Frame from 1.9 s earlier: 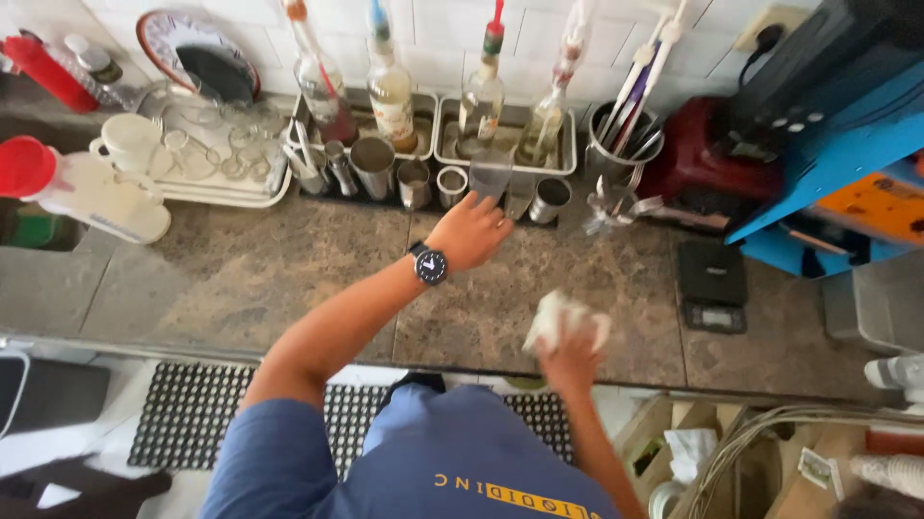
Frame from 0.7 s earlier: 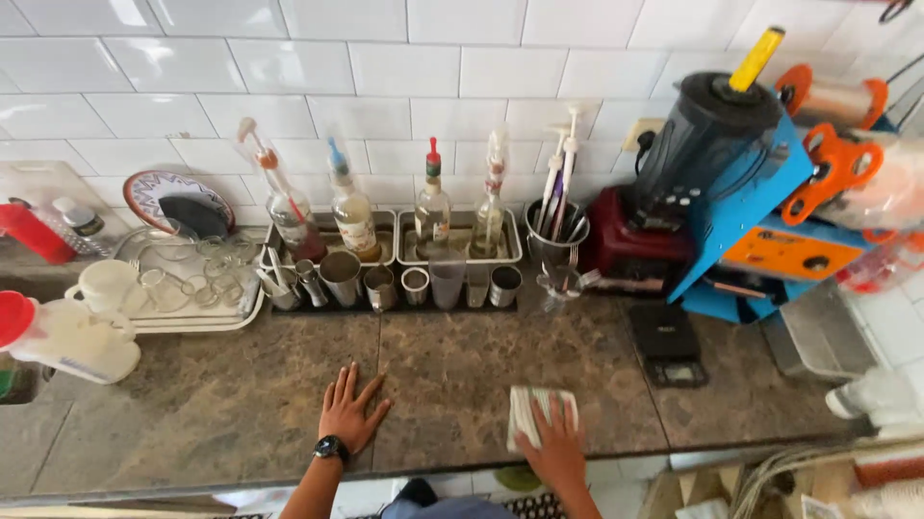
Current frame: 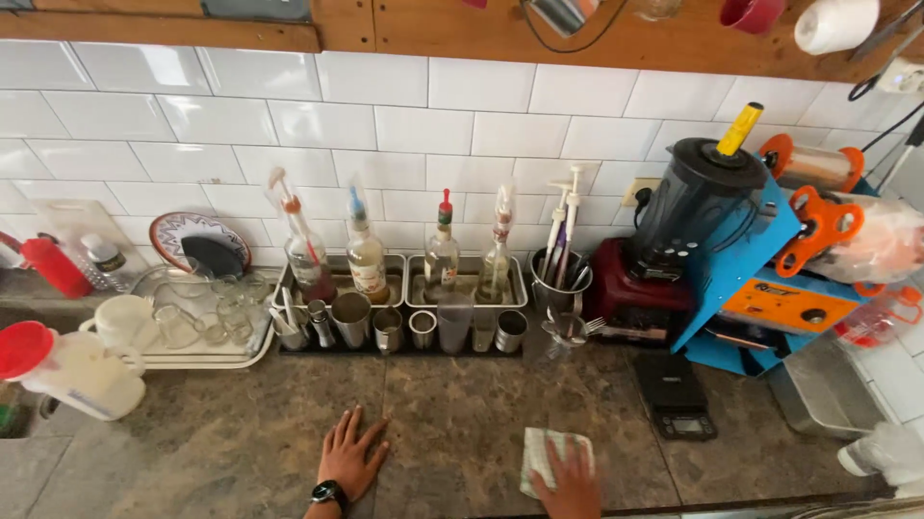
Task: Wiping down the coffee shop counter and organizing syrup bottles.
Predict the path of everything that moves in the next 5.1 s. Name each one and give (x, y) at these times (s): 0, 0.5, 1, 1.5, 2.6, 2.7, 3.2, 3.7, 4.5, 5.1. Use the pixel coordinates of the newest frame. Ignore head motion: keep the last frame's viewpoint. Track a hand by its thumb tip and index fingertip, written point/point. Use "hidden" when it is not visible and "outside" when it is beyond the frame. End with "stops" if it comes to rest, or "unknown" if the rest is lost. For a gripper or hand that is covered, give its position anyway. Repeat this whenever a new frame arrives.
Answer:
white and green checked cloth: (556, 461) (545, 436) (542, 460) (485, 439) (423, 440) (413, 440) (425, 419) (429, 412) (425, 416) (451, 403)
left hand: (386, 446)/(382, 419) (388, 456)/(383, 431) (382, 453)/(378, 424) (384, 453)/(378, 426) (447, 456)/(437, 429) (440, 452)/(427, 432) (458, 432)/(446, 397) (461, 427)/(453, 391) (458, 438)/(447, 395) (480, 424)/(475, 382)
right hand: (529, 471)/(545, 440) (518, 440)/(547, 417) (516, 462)/(540, 442) (458, 446)/(482, 413) (515, 424)/(532, 398) (514, 427)/(535, 397) (510, 438)/(531, 409) stops

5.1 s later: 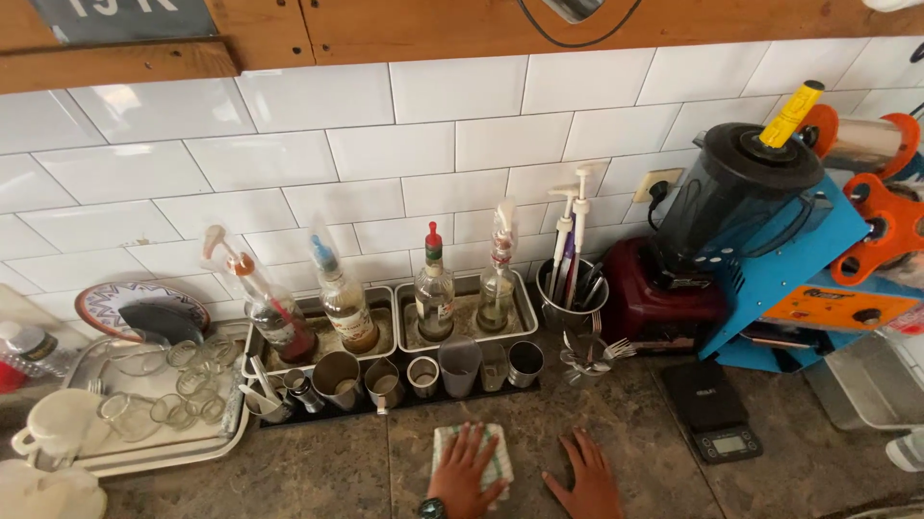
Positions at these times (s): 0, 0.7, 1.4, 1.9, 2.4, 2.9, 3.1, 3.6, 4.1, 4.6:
white and green checked cloth: (471, 460) (469, 465) (432, 460) (458, 465) (457, 464) (408, 463) (452, 452) (436, 465) (436, 487) (472, 468)
left hand: (507, 479)/(496, 434) (503, 482)/(494, 437) (470, 471)/(452, 430) (495, 486)/(483, 448) (495, 487)/(481, 443) (445, 484)/(432, 440) (487, 471)/(471, 428) (476, 483)/(459, 440) (464, 477)/(454, 470) (505, 495)/(499, 450)

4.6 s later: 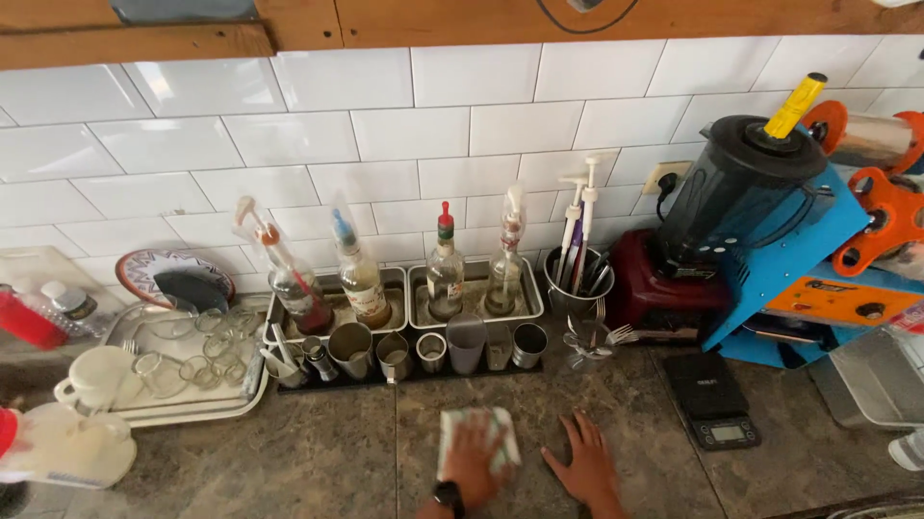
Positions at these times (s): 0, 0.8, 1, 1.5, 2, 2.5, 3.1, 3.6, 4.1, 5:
white and green checked cloth: (478, 440) (452, 455) (428, 484) (390, 435) (389, 426) stops
left hand: (509, 466)/(505, 425) (486, 477)/(479, 436) (462, 510)/(457, 463) (426, 445)/(410, 407) (426, 438)/(411, 403) (429, 429)/(414, 392) stops

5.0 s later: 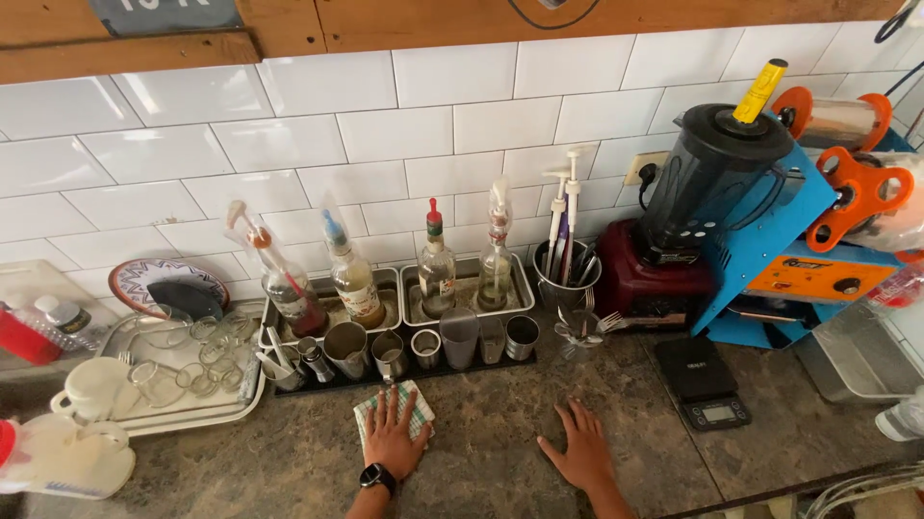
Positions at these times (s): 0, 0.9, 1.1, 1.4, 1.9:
white and green checked cloth: (393, 417) (482, 474) (441, 485) (391, 439) (471, 497)
left hand: (430, 425)/(413, 389) (520, 503)/(512, 457) (471, 518)/(472, 466) (428, 452)/(413, 412) (469, 504)/(467, 470)
right hand: (538, 439)/(556, 406) (542, 435)/(560, 401) (541, 436)/(558, 403) (539, 438)/(558, 404) (496, 464)/(502, 445)

